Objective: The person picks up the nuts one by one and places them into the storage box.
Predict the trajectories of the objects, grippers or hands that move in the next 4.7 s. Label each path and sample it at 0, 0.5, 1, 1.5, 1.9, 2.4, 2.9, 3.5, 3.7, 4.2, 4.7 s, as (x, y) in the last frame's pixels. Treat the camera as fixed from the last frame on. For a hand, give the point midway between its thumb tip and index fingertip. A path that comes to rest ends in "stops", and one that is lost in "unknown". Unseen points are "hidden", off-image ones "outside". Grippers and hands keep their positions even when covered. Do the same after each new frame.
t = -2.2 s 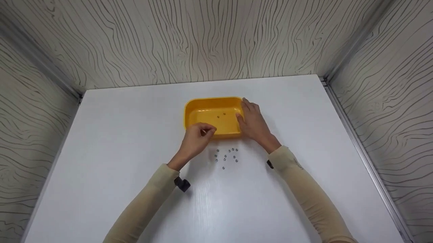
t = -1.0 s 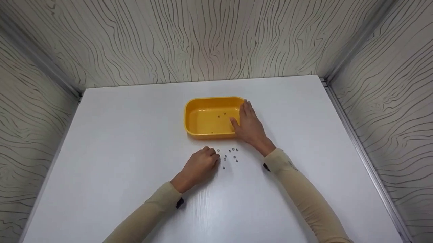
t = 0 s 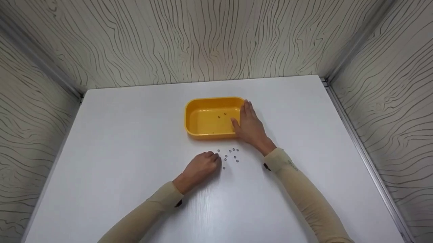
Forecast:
left hand: (220, 164) (219, 164) (219, 166) (217, 166) (216, 166) (215, 168) stops

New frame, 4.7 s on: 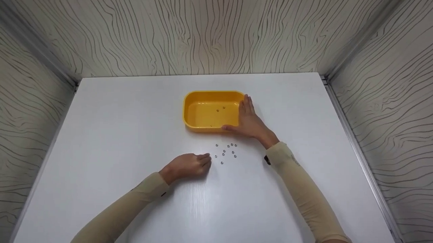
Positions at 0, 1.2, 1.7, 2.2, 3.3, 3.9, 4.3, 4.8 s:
left hand: (211, 165) (213, 150) (216, 138) (213, 128) (211, 116) stops

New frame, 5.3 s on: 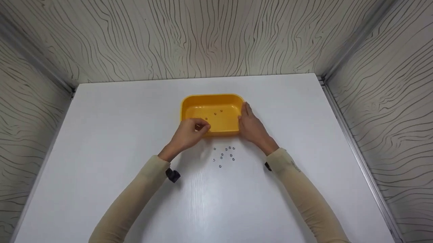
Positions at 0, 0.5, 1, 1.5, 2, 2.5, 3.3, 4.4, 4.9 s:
left hand: (215, 133) (220, 154) (219, 165) (217, 167) (217, 166) (218, 167) (220, 161) (219, 140) (218, 133)

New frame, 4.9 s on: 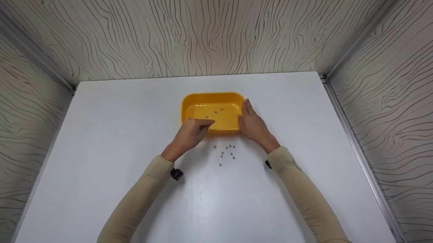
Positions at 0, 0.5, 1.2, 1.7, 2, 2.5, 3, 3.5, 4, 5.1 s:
left hand: (218, 131) (219, 123) (219, 117) (216, 118) (216, 115) (215, 113) (225, 130) (225, 143) (222, 152) (217, 155)

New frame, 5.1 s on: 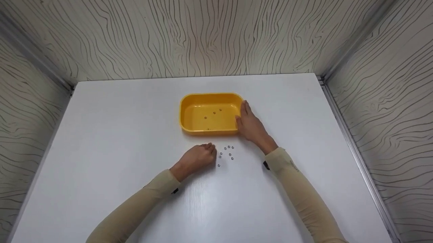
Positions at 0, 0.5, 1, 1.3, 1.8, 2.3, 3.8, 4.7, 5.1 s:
left hand: (215, 156) (215, 159) (216, 161) (215, 160) (216, 156) (219, 152) (218, 125) (213, 118) (211, 113)

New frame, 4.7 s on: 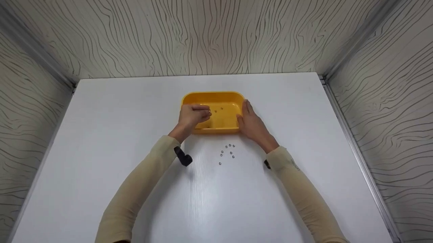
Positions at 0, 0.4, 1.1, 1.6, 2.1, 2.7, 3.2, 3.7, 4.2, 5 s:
left hand: (215, 116) (212, 111) (211, 108) (218, 118) (227, 134) (229, 155) (227, 166) (225, 168) (224, 170) (224, 172)

